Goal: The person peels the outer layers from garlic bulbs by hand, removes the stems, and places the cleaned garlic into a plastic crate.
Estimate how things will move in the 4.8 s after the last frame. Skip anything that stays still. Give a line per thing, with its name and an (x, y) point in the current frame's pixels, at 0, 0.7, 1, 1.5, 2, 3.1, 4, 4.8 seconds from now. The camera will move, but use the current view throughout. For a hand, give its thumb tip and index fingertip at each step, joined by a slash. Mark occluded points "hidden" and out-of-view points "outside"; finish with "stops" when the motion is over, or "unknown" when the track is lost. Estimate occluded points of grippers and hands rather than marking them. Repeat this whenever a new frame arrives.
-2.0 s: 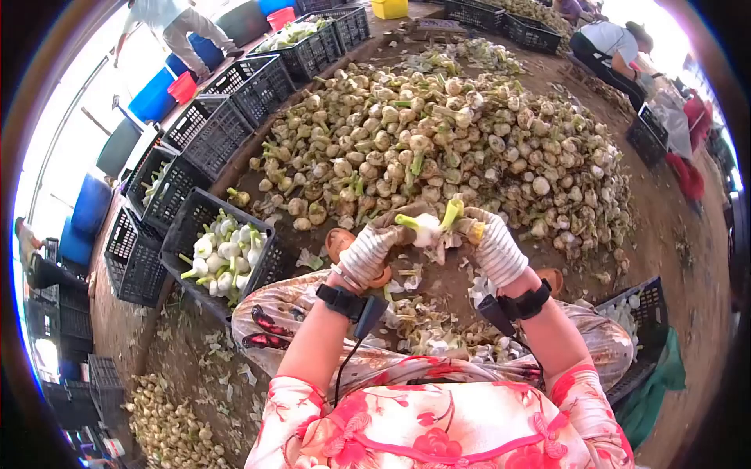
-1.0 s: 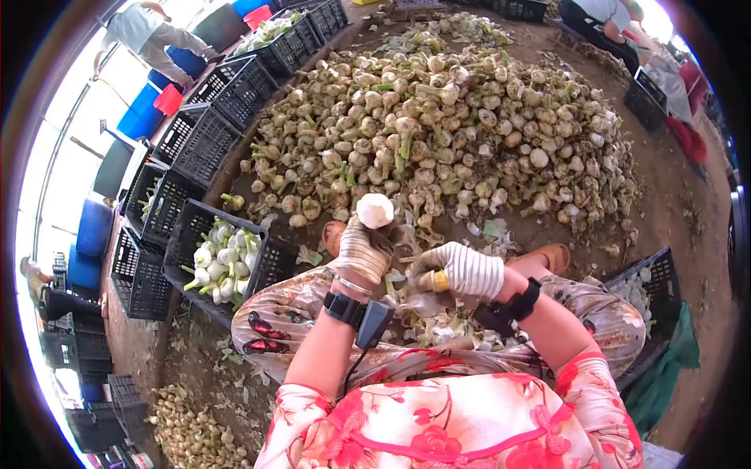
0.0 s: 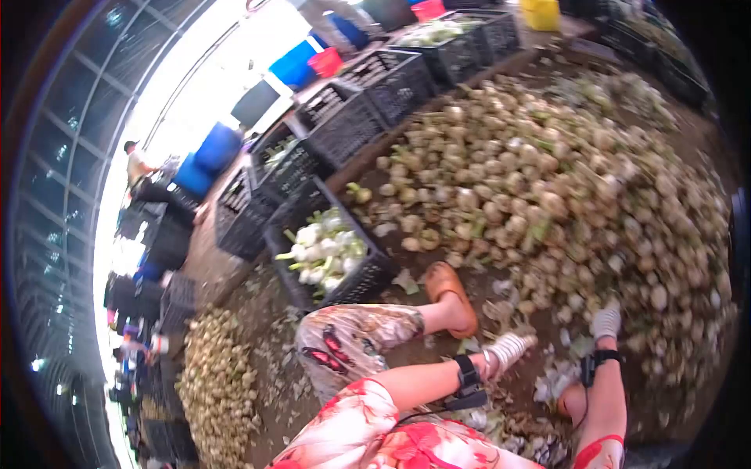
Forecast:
garlic bulb: hidden (535, 335) (507, 346) (494, 357) (494, 363) (498, 364) (489, 371) (486, 370)
left hand: (537, 337)/(538, 342) (532, 350)/(539, 316) (504, 352)/(514, 323) (492, 358)/(508, 338) (490, 361)/(509, 345) (493, 375)/(508, 342) (486, 337)/(507, 370) (475, 391)/(502, 348)
right hand: (596, 305)/(609, 295) (546, 331)/(545, 327) (527, 338)/(523, 337) (516, 362)/(515, 356) (510, 365)/(506, 365) (511, 373)/(511, 363) (502, 379)/(507, 369) (565, 333)/(564, 325)

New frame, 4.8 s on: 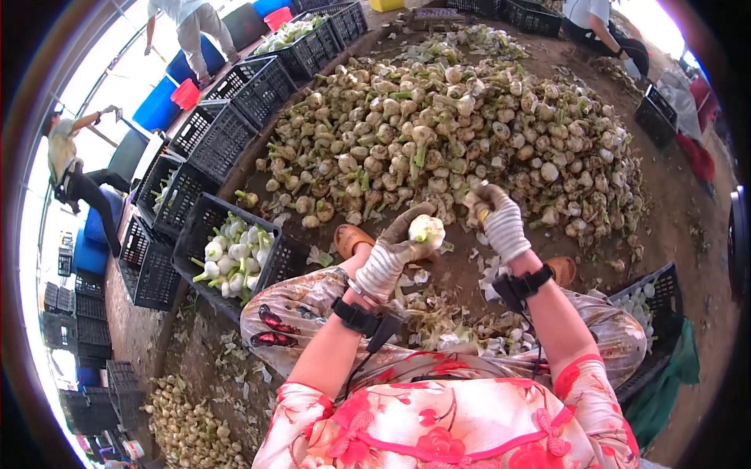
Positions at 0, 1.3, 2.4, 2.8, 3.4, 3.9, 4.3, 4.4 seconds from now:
garlic bulb: (427, 231) (429, 234) (429, 242) (432, 237) (428, 237) (428, 236) (415, 232) (407, 232)
left hand: (430, 248)/(430, 212) (413, 244)/(422, 216) (415, 214)/(435, 222) (422, 210)/(434, 214) (413, 215)/(426, 222) (406, 213)/(423, 220) (394, 221)/(404, 223) (390, 220)/(406, 219)
right hand: (477, 196)/(472, 191) (459, 233)/(455, 230) (443, 250)/(444, 232) (457, 230)/(449, 236) (447, 230)/(440, 237) (447, 234)/(441, 238) (448, 258)/(446, 255) (454, 277)/(456, 269)

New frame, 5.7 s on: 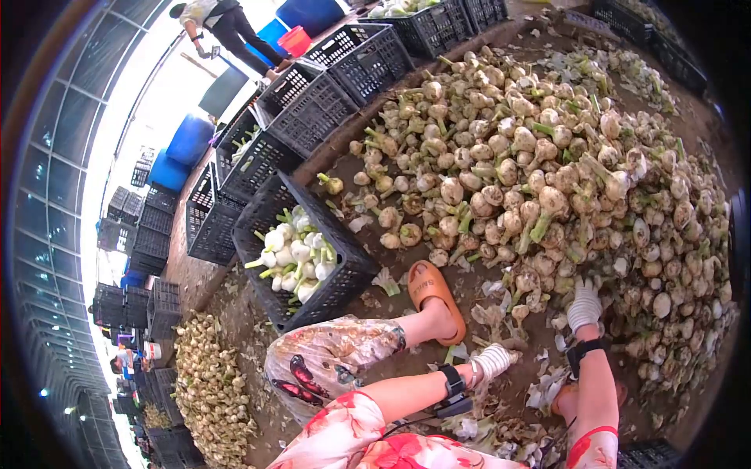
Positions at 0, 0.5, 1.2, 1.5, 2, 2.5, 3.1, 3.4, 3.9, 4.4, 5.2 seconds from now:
garlic bulb with green stem: hidden (521, 341) (484, 413) (473, 398) (460, 406) (485, 403) (480, 410) (483, 396) (479, 398) (470, 406) (484, 398)
left hand: (518, 356)/(526, 347) (514, 363)/(513, 321) (458, 409)/(492, 405) (464, 416)/(479, 376) (445, 404)/(473, 384) (455, 400)/(487, 410) (467, 382)/(503, 386) (468, 370)/(500, 380) (458, 376)/(493, 389) (480, 434)/(470, 381) (487, 428)/(467, 376)
right hand: (575, 302)/(581, 278) (543, 349)/(536, 342) (510, 414)/(507, 403) (508, 409)/(504, 397) (505, 416)/(502, 401) (524, 384)/(521, 373) (492, 414)/(484, 402) (501, 405)/(501, 390) (503, 402)/(502, 387) (489, 417)/(488, 408) (512, 408)/(513, 393)

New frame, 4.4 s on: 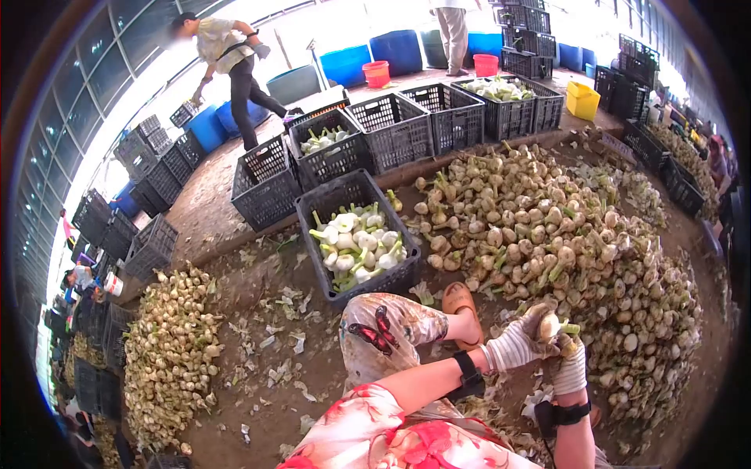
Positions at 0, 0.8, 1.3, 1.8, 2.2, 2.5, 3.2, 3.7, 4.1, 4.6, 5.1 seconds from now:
garlic bulb with green stem: (549, 327) (551, 330) (552, 324) (555, 340) (547, 329) (548, 336) (546, 344) (544, 325) (543, 343) (532, 341) (521, 328)
left hand: (555, 349)/(552, 306) (557, 345)/(546, 308) (552, 316)/(552, 312) (552, 360)/(563, 324) (540, 338)/(543, 312) (547, 351)/(552, 321) (545, 343)/(552, 327) (544, 311)/(547, 296) (550, 336)/(560, 329) (539, 317)/(546, 311) (519, 301)/(524, 304)
right hand: (562, 332)/(558, 330) (566, 339)/(564, 332) (566, 336)/(561, 331) (577, 334)/(577, 329) (573, 341)/(571, 334) (561, 340)/(565, 327) (556, 356)/(556, 347) (542, 365)/(541, 365) (558, 346)/(556, 350) (554, 357)/(562, 343) (526, 372)/(528, 363)

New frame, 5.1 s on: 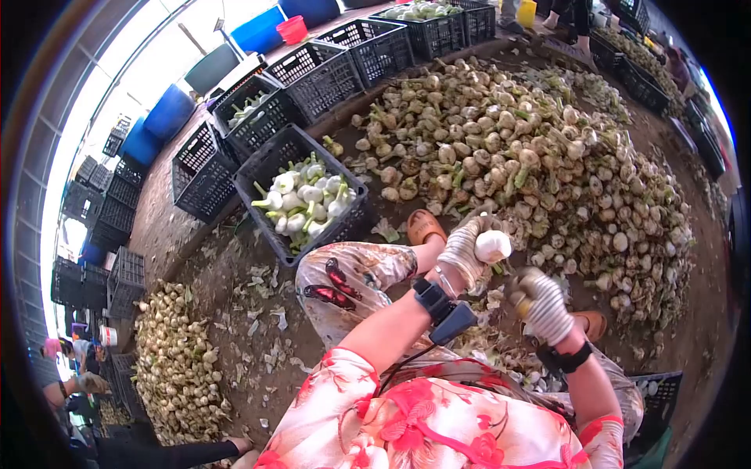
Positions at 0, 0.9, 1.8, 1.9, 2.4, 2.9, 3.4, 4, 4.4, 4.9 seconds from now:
large garlic bulb with green stem: hidden hidden (527, 203) (530, 209) (539, 270) (537, 253) (534, 244) (530, 235) (522, 252) (507, 243)
left hand: (482, 216)/(489, 218) (496, 214)/(493, 207) (532, 203)/(517, 176) (523, 208)/(516, 189) (520, 225)/(543, 242) (545, 250)/(532, 210) (527, 219)/(543, 222) (533, 254)/(524, 212) (517, 244)/(519, 224) (505, 212)/(524, 220)
right hand: (510, 296)/(510, 285) (541, 200)/(547, 182) (541, 198)/(532, 197) (554, 203)/(545, 205) (567, 263)/(566, 258) (563, 248)/(556, 242) (560, 252)/(561, 234) (555, 244)/(559, 227) (547, 263)/(543, 255) (516, 286)/(527, 283)

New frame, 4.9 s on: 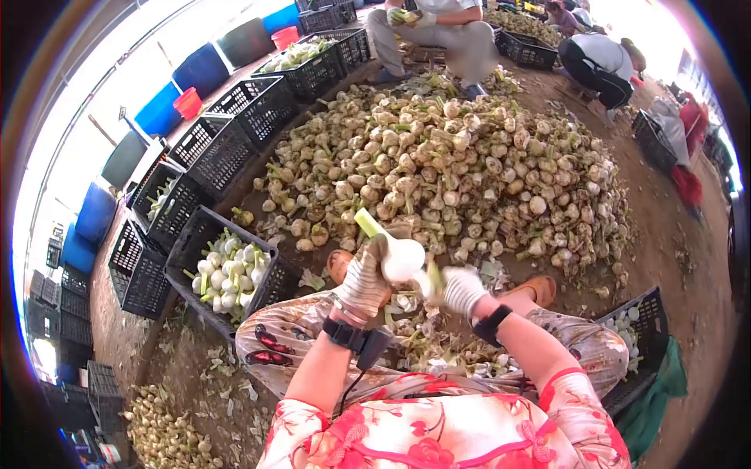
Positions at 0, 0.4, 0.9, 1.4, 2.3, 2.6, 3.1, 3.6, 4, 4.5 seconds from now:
large garlic bulb with green stem: (401, 259) (404, 246) (286, 234) hidden hidden hidden hidden hidden hidden hidden
garlic bulb with stem: hidden hidden hidden hidden (399, 221) (398, 242) (437, 271) (437, 259) (430, 265) (425, 261)
left hand: (375, 237)/(401, 235) (377, 234)/(397, 236) (264, 241)/(283, 229) (376, 236)/(378, 234) (409, 222)/(397, 206) (405, 235)/(414, 238) (450, 263)/(448, 249) (438, 270)/(435, 245) (436, 287)/(424, 251) (434, 279)/(425, 249)
right hand: (432, 291)/(444, 284) (414, 278)/(408, 275) (453, 284)/(449, 272) (457, 264)/(469, 263) (408, 210)/(404, 209) (437, 211)/(437, 202) (452, 238)/(438, 236) (456, 247)/(448, 246) (444, 257)/(440, 256) (446, 262)/(441, 257)

